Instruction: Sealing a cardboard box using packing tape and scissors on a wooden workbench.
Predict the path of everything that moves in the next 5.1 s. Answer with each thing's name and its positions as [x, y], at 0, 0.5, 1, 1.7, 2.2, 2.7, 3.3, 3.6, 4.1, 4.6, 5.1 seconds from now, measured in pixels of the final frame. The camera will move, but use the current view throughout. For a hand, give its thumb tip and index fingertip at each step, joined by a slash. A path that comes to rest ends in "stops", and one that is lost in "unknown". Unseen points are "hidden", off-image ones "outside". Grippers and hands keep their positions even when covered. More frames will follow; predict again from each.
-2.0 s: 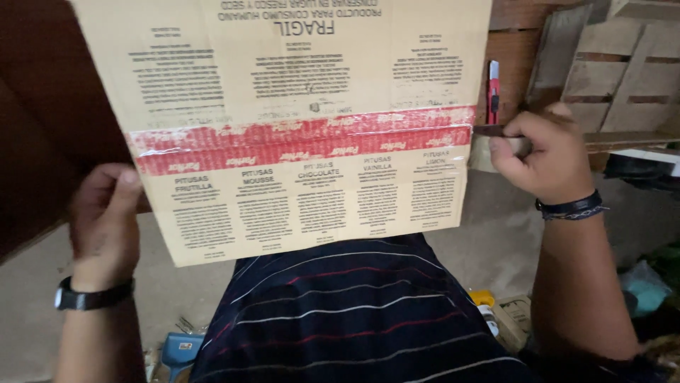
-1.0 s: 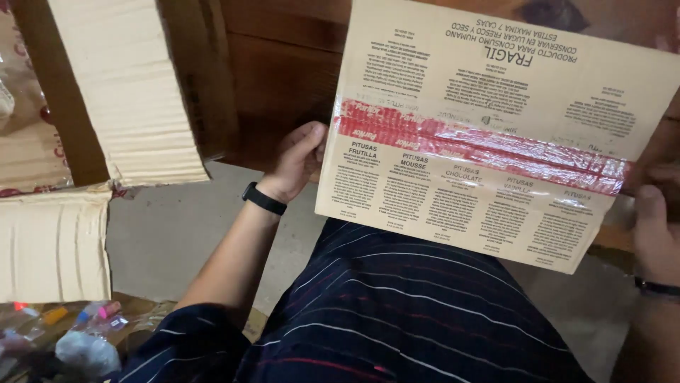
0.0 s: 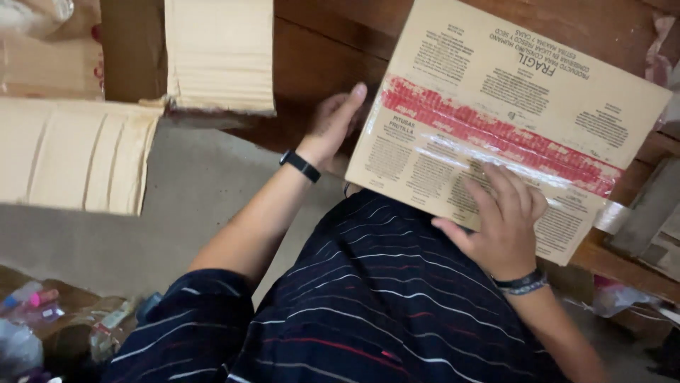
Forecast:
printed cardboard box with red tape: [505, 130] [508, 139] [496, 126] [479, 120] [495, 121] [497, 124] [452, 112] [456, 102] [460, 90] [448, 106] [406, 102]
pink-handled scissors: hidden hidden hidden hidden hidden hidden [570, 131] [570, 131] [570, 131] [560, 128] [555, 148]
left hand: [362, 89]/[352, 116] [369, 87]/[354, 117] [339, 113]/[344, 122] [376, 151]/[361, 90] [364, 148]/[352, 112] [426, 171]/[382, 89] [569, 258]/[544, 167] [592, 281]/[595, 197] [598, 266]/[611, 187] [572, 273]/[580, 185] [423, 148]/[384, 97]
right hand: [431, 224]/[466, 181] [436, 223]/[474, 182] [429, 218]/[461, 184] [420, 219]/[461, 173] [420, 210]/[467, 164] [456, 232]/[527, 205] [500, 246]/[530, 236] [498, 241]/[516, 226] [575, 234]/[572, 230] [591, 153]/[583, 125] [564, 155]/[563, 143]

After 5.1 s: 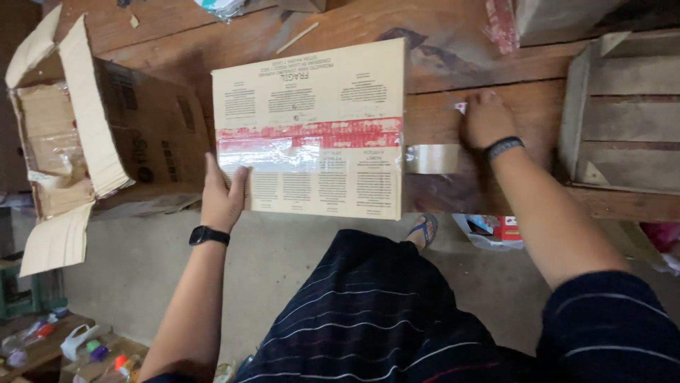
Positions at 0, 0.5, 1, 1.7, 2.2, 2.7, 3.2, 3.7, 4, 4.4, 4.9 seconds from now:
printed cardboard box with red tape: [310, 132] [322, 126] [332, 113] [329, 136] stops
roll of clear packing tape: [436, 159] [436, 159] [436, 159] [436, 159] [450, 160] [456, 154] [457, 155] [468, 143] [476, 132] [500, 94] [342, 54]
pink-handled scissors: [461, 109] [477, 126] [486, 162] [427, 230] [430, 227] [436, 212] [436, 197] [431, 196] [440, 188] [476, 167] [475, 164]
left hand: [253, 166]/[217, 144] [237, 158]/[230, 188] [219, 149]/[200, 118] [448, 136]/[465, 115] [451, 162]/[477, 156] [453, 153]/[476, 143] [457, 156]/[479, 148] [459, 147]/[477, 138] [472, 135]/[487, 124] [492, 101]/[503, 82] [336, 56]/[337, 42]
right hand: [471, 111]/[471, 100] [490, 140]/[489, 143] [485, 187]/[495, 172] [428, 247]/[412, 235] [436, 236]/[415, 221] [437, 217]/[422, 211] [433, 202]/[424, 197] [425, 204]/[421, 198] [431, 201]/[433, 199] [474, 184]/[473, 184] [467, 157]/[470, 160]

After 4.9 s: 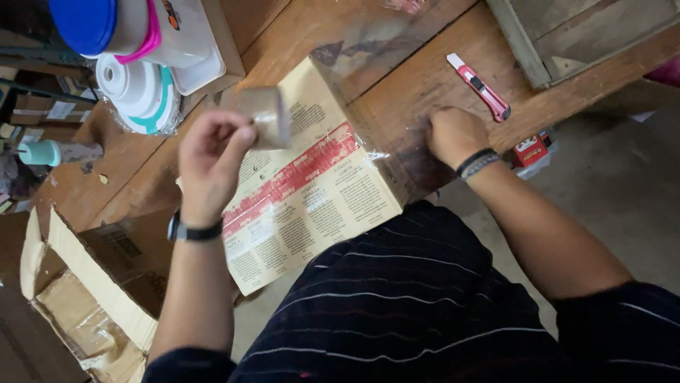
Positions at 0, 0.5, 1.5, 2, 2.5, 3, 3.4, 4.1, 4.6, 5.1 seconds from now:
roll of clear packing tape: [261, 118] [231, 138] stops
left hand: [253, 126]/[246, 114] [266, 160]/[250, 137] [399, 212]/[357, 143] [398, 212]/[352, 141] [386, 199]/[354, 141] [377, 191]/[361, 142] [305, 242]/[269, 202] [246, 255]/[192, 235] [243, 275]/[233, 254] [240, 274]/[240, 276]
right hand: [431, 127]/[436, 127] [383, 147]/[385, 151] [374, 156]/[379, 158] [365, 174]/[370, 129] [365, 190]/[375, 138] [371, 183]/[379, 146] [370, 178]/[363, 139] [342, 183]/[342, 145] [361, 160]/[407, 162] [361, 156]/[401, 156]

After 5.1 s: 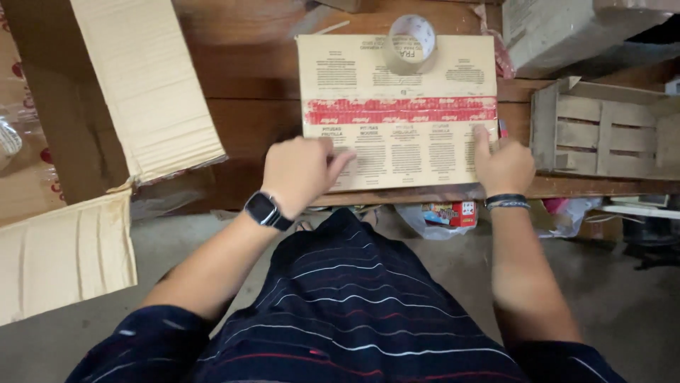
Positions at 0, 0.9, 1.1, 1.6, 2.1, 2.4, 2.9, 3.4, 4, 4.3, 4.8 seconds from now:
roll of clear packing tape: [410, 44] [407, 49] [408, 56] [446, 91] [430, 96] [421, 108] [429, 207] [382, 211] [389, 200] [458, 190] [532, 164]
left hand: [349, 160]/[326, 166] [384, 148]/[371, 145] [389, 150]/[369, 138] [427, 126]/[427, 80] [418, 130]/[420, 107] [413, 131]/[408, 124] [394, 206]/[396, 205] [350, 211]/[346, 193] [305, 181]/[302, 181] [285, 171]/[281, 169] [293, 166]/[292, 163]
right hand: [476, 132]/[493, 151] [435, 69]/[421, 56] [433, 72]/[425, 74] [474, 108]/[467, 107] [455, 113]/[448, 116] [442, 130]/[435, 129] [439, 208]/[431, 203] [395, 228]/[399, 216] [388, 219]/[396, 192] [466, 182]/[481, 186] [527, 152]/[543, 167]

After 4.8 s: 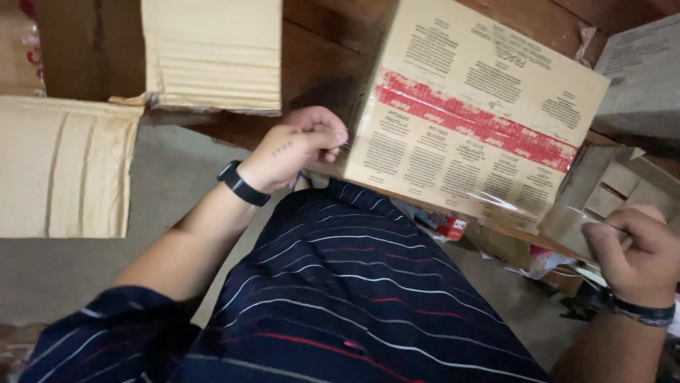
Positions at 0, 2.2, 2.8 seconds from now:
roll of clear packing tape: [590, 236] hidden [590, 219]
left hand: [340, 140]/[341, 137] [343, 129]/[337, 135] [314, 130]/[314, 134]

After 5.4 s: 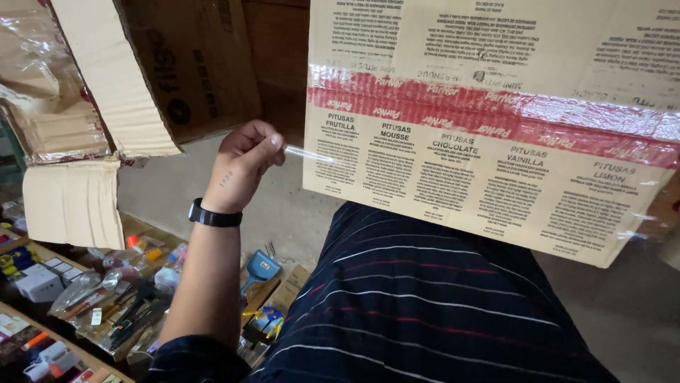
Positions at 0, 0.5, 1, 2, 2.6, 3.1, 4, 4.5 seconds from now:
roll of clear packing tape: hidden hidden outside outside [663, 222] [667, 206] outside outside
left hand: [280, 136]/[281, 139] [288, 135]/[287, 139] [281, 136]/[280, 136] [275, 132]/[275, 138] [285, 140]/[285, 143] [301, 136]/[302, 140] [314, 129]/[321, 132] [289, 128]/[295, 109]

